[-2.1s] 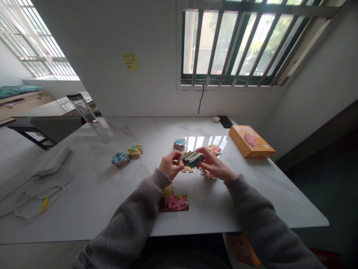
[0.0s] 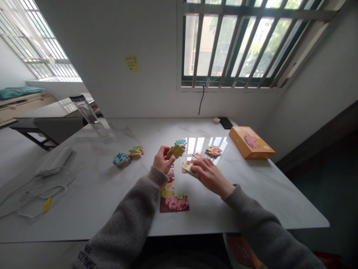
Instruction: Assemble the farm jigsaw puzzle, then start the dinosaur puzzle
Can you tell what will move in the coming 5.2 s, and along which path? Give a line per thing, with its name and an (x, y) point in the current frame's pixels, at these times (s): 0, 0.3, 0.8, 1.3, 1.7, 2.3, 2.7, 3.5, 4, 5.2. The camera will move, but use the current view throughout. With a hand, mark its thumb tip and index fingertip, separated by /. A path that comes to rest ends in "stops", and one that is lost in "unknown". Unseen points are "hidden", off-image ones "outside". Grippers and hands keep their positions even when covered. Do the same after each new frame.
stack of mixed farm puzzle pieces: (189, 168) (189, 176) (193, 183) (195, 185) stops
olive-green puzzle piece: (176, 151) (181, 156) (183, 158) (186, 160) (202, 152) (212, 150) stops
stack of pink puzzle pieces: (209, 172) (209, 172) (209, 172) (209, 172) (209, 172) (209, 172) (209, 172) (208, 171) (209, 170) (229, 169)
left hand: (175, 155)/(172, 152) (177, 161)/(178, 157) (180, 162)/(181, 160) (185, 163)/(183, 159) (185, 163)/(186, 156) (179, 158)/(182, 157) (183, 168)/(183, 165) (195, 196)/(199, 177) (195, 196)/(199, 176) (195, 185)/(194, 174)
right hand: (194, 172)/(190, 172) (193, 185)/(190, 185) (200, 190)/(194, 189) (197, 169)/(193, 164) (205, 155)/(204, 155) (217, 153)/(216, 152) (214, 153)/(211, 152) (207, 177)/(202, 159) (207, 176)/(201, 166) (204, 178)/(202, 175)

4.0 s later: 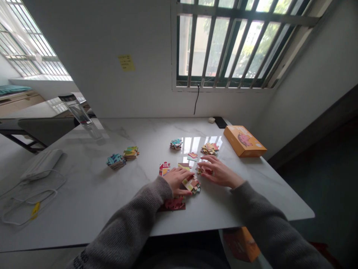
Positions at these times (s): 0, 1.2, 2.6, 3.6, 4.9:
stack of mixed farm puzzle pieces: (192, 185) (192, 185) (193, 184) (193, 179) (158, 163)
stack of pink puzzle pieces: (204, 169) (224, 167) stops
left hand: (191, 195)/(195, 175) (191, 184)/(190, 173) (193, 190)/(187, 181) (193, 192)/(191, 177) (163, 165)/(160, 160)
right hand: (203, 174)/(197, 165) (200, 177)/(198, 174) (194, 185)/(193, 181) (195, 188)/(189, 172) (188, 169)/(187, 163)

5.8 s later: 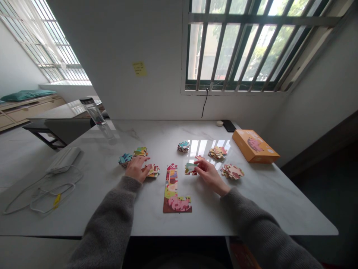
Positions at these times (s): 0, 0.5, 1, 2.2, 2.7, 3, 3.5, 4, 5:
green and red puzzle piece: (191, 169) (176, 161) stops
left hand: (150, 164)/(150, 160) (171, 175)/(172, 174) stops
right hand: (193, 167)/(194, 165) (180, 158)/(178, 156) (175, 158)/(174, 157) (177, 163)/(172, 162) (178, 163)/(173, 162) (179, 162)/(172, 163) (177, 165)/(171, 166) (179, 167)/(173, 167) (178, 152)/(176, 152)

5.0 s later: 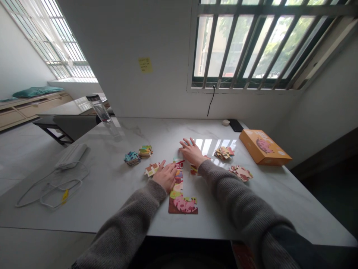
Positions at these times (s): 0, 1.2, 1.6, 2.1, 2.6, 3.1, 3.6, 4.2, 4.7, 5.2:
stack of blue puzzle pieces: (188, 145) (215, 143) (218, 143) stops
red barn roof puzzle piece: (206, 158) (206, 158) (205, 158) (205, 158) (205, 158) (206, 160) (205, 162) (190, 162) (188, 161) (187, 160)
left hand: (175, 177)/(177, 172) (175, 176)/(177, 173) (175, 176)/(178, 171) (176, 175)/(178, 170) (161, 166)/(161, 162) (157, 172)/(156, 166) (158, 165)/(160, 164) (186, 171)/(187, 164) (187, 165)/(187, 161) (182, 164)/(186, 157)
right hand: (183, 151)/(180, 151) (210, 144)/(207, 144) (192, 165)/(193, 162) (194, 177)/(192, 168) (203, 163)/(200, 158) (207, 163)/(206, 157) (203, 160)/(204, 161) (190, 164)/(190, 157) (191, 165)/(186, 158) (191, 163)/(186, 160)

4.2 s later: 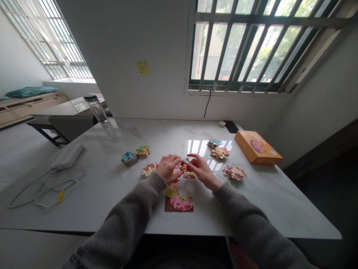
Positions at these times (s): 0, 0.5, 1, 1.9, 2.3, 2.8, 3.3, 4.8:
cream patterned puzzle piece: hidden hidden hidden hidden hidden (151, 171) (151, 167) (192, 180)
left hand: (183, 171)/(184, 164) (184, 165)/(183, 161) (179, 164)/(182, 158) (178, 167)/(182, 163) (177, 168)/(179, 164) (154, 175)/(153, 166) (153, 171)/(148, 169) (188, 171)/(187, 163)
right hand: (187, 164)/(187, 157) (187, 166)/(183, 158) (187, 163)/(183, 160) (187, 164)/(182, 163) (186, 166)/(181, 163) (187, 166)/(182, 162) (187, 166)/(183, 162) (195, 158)/(195, 160)

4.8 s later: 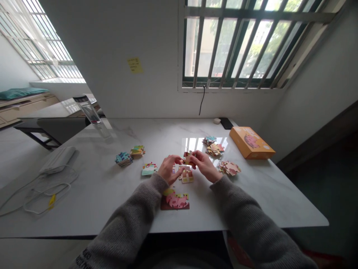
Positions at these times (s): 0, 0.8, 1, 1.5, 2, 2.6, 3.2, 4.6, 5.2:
stack of mixed farm puzzle pieces: (149, 170) (149, 170) (149, 170) (149, 170) (149, 170) (149, 170) (149, 170) (153, 169) (170, 163)
lime-green puzzle piece: hidden hidden (185, 161) (188, 156) (189, 173) (188, 175) (188, 175) hidden hidden
peach and brown puzzle piece: (188, 158) (183, 161) (182, 160) (176, 154) (178, 156) (185, 164) (193, 159) (188, 174) (188, 174)
left hand: (184, 169)/(183, 161) (183, 166)/(179, 155) (182, 164)/(179, 154) (178, 159)/(171, 150) (179, 161)/(173, 153) (187, 173)/(185, 162) (186, 171)/(184, 160) (153, 172)/(154, 159) (168, 163)/(165, 152)
right hand: (190, 156)/(190, 157) (188, 159)/(187, 155) (188, 158)/(186, 153) (190, 157)/(188, 153) (191, 170)/(189, 167) (186, 161)/(186, 163) (195, 153)/(196, 157) (193, 159)/(188, 157) (180, 169)/(177, 159)

